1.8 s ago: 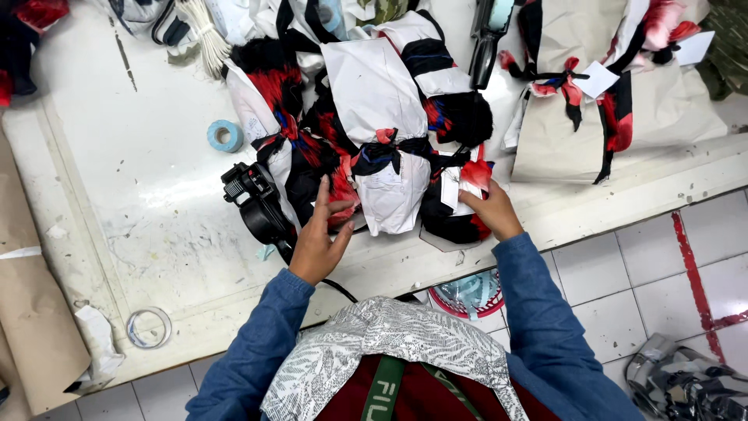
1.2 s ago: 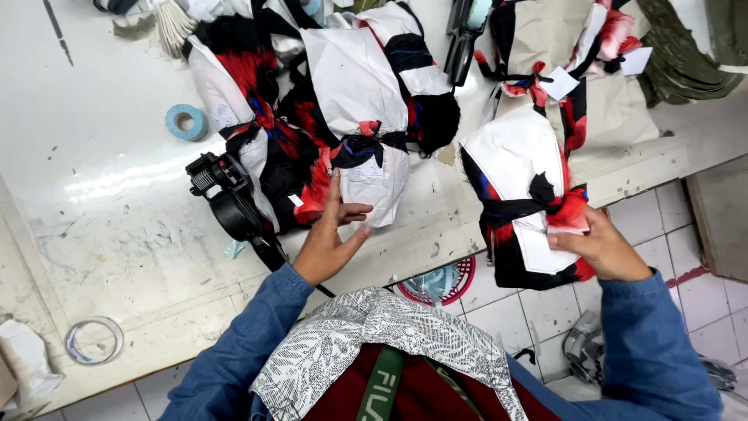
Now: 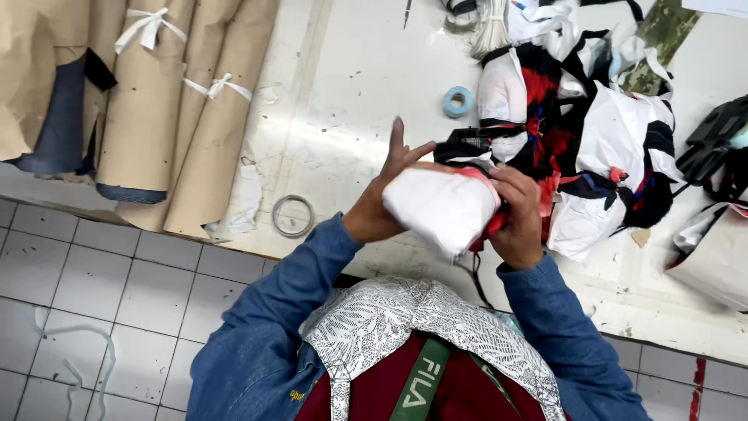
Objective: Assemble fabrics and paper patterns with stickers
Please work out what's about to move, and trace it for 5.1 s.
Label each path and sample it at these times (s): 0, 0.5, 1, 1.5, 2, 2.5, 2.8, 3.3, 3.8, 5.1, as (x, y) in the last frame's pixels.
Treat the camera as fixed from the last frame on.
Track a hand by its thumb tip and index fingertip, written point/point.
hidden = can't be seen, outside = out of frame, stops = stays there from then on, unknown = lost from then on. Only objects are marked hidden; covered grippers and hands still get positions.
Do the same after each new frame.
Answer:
small tied bundle of black-red fabric with white paper: (450, 208) (355, 224) (397, 181) (379, 138) (369, 68) (369, 68) (381, 56) (342, 26) (317, 36) (317, 36)
stack of black fabric pieces with red flower print: (575, 170) (575, 170) (575, 170) (575, 170) (575, 170) (579, 171) (569, 179) (623, 152) (478, 101) (335, 134)
white paper pattern with label: (602, 164) (602, 164) (602, 164) (602, 164) (602, 164) (609, 162) (602, 168) (691, 148) (543, 72) (345, 134)
black, red and blue fabric tie strip: (598, 185) (598, 185) (598, 185) (598, 185) (598, 185) (593, 185) (583, 196) (666, 186) (533, 101) (337, 156)
left hand: (438, 207)/(404, 123) (309, 231)/(289, 209) (354, 211)/(314, 137) (357, 146)/(329, 105) (343, 86)/(306, 59) (350, 93)/(309, 57) (396, 114)/(380, 66) (338, 94)/(330, 36) (393, 120)/(359, 52) (260, 175)/(243, 134)
right hand: (486, 195)/(491, 183) (382, 202)/(391, 190) (394, 217)/(398, 198) (501, 175)/(519, 149) (624, 169)/(623, 184) (628, 181)/(615, 185) (608, 196)/(600, 190) (716, 195)/(705, 169) (600, 101)/(583, 67) (375, 116)/(380, 92)

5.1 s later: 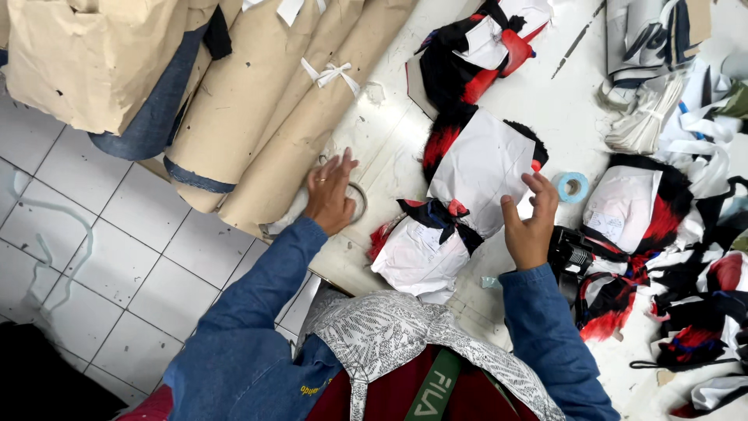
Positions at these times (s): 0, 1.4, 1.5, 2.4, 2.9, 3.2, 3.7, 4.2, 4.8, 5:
stack of black fabric pieces with red flower print: (450, 193) (473, 206) (459, 215) (455, 211) (455, 211) (455, 211) (455, 211) (455, 211) (455, 211) (460, 221)
white paper pattern with label: (462, 199) (483, 209) (476, 208) (469, 210) stops
black, red and blue fabric tie strip: (442, 218) (489, 200) (482, 203) (498, 215) (477, 201) (417, 167) (411, 156) stops
right hand: (505, 197)/(524, 176) (505, 287)/(510, 259) (475, 286)/(483, 269) (557, 201)/(552, 206) (475, 227)/(489, 216) (517, 219)/(528, 215) (471, 221)/(501, 191) (488, 279)/(490, 267) (467, 295)/(471, 278) (464, 298)/(464, 285)

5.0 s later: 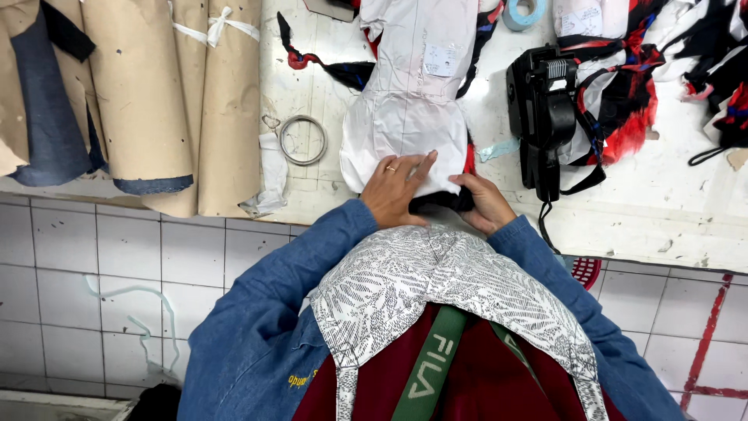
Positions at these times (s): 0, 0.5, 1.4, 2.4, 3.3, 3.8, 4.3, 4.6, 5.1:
stack of black fabric pieces with red flower print: (421, 111) (428, 123) (430, 142) (435, 146) (405, 115) (393, 106) (435, 61) (449, 75) (439, 25)
white paper pattern with label: (411, 91) (416, 73) (417, 79) (420, 84) (422, 91) (437, 86) (542, 14) (550, 33) outside
left hand: (431, 224)/(435, 152) (418, 151)/(397, 89) (409, 175)/(420, 104) (413, 175)/(429, 104) (352, 161)/(355, 155) (338, 116)/(385, 113) (391, 3)/outside (367, 19)/(380, 10) (319, 6)/outside
right hand: (447, 178)/(447, 168) (462, 178)/(461, 166) (428, 182)/(436, 168) (414, 190)/(421, 185) (437, 153)/(450, 148) (457, 151)/(464, 143) (550, 15)/(575, 15) (568, 25)/(613, 21) outside

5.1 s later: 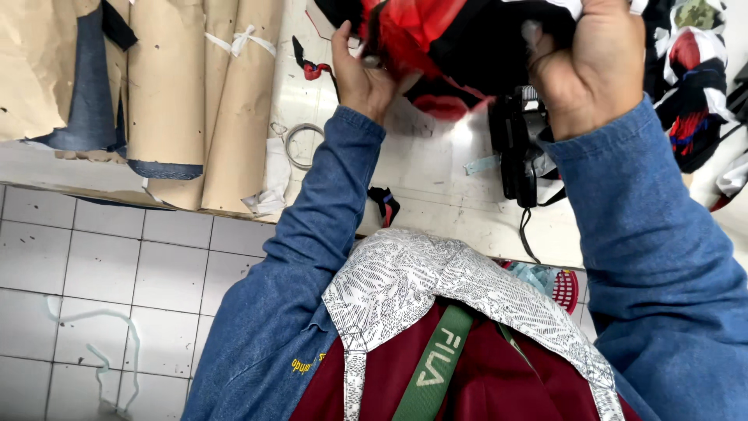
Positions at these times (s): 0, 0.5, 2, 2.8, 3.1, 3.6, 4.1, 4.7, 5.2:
stack of black fabric pieces with red flower print: (450, 41) (457, 111) (399, 110) (412, 115) (408, 112) (415, 112) stops
white paper pattern with label: (573, 7) (520, 18) (439, 122) (452, 145) (451, 132) (462, 102) (515, 79) (620, 36) (478, 64)
left hand: (353, 24)/(370, 16) (418, 14)/(382, 7) (392, 47)/outside (376, 13)/outside (386, 8)/outside (357, 71)/(323, 25) (421, 196)/(427, 161) (381, 163)/(344, 130) (400, 163)/(355, 124)
right hand: outside (559, 9)/outside (443, 214)/(438, 219) (500, 211)/(508, 203) (497, 203)/(504, 197) (519, 167)/(538, 161) (550, 152)/(570, 139) (722, 112)/(725, 109) (517, 144)/(525, 127)

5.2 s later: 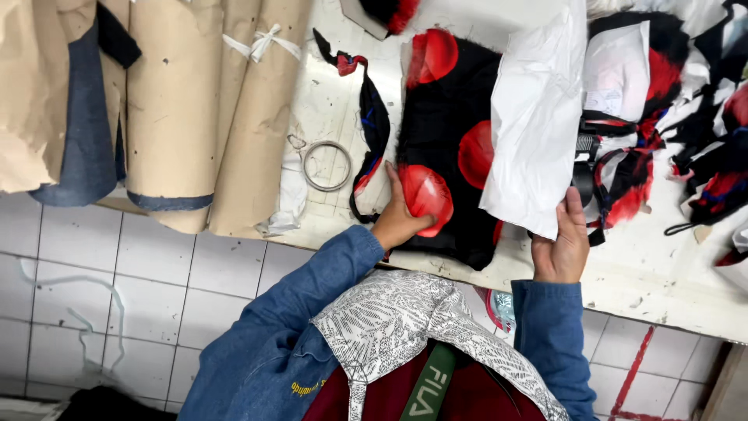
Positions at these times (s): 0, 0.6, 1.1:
white paper pattern with label: (538, 117) (467, 153) (477, 156)
right hand: (562, 208)/(573, 191) (475, 236)/(481, 220) (489, 234)/(509, 211)

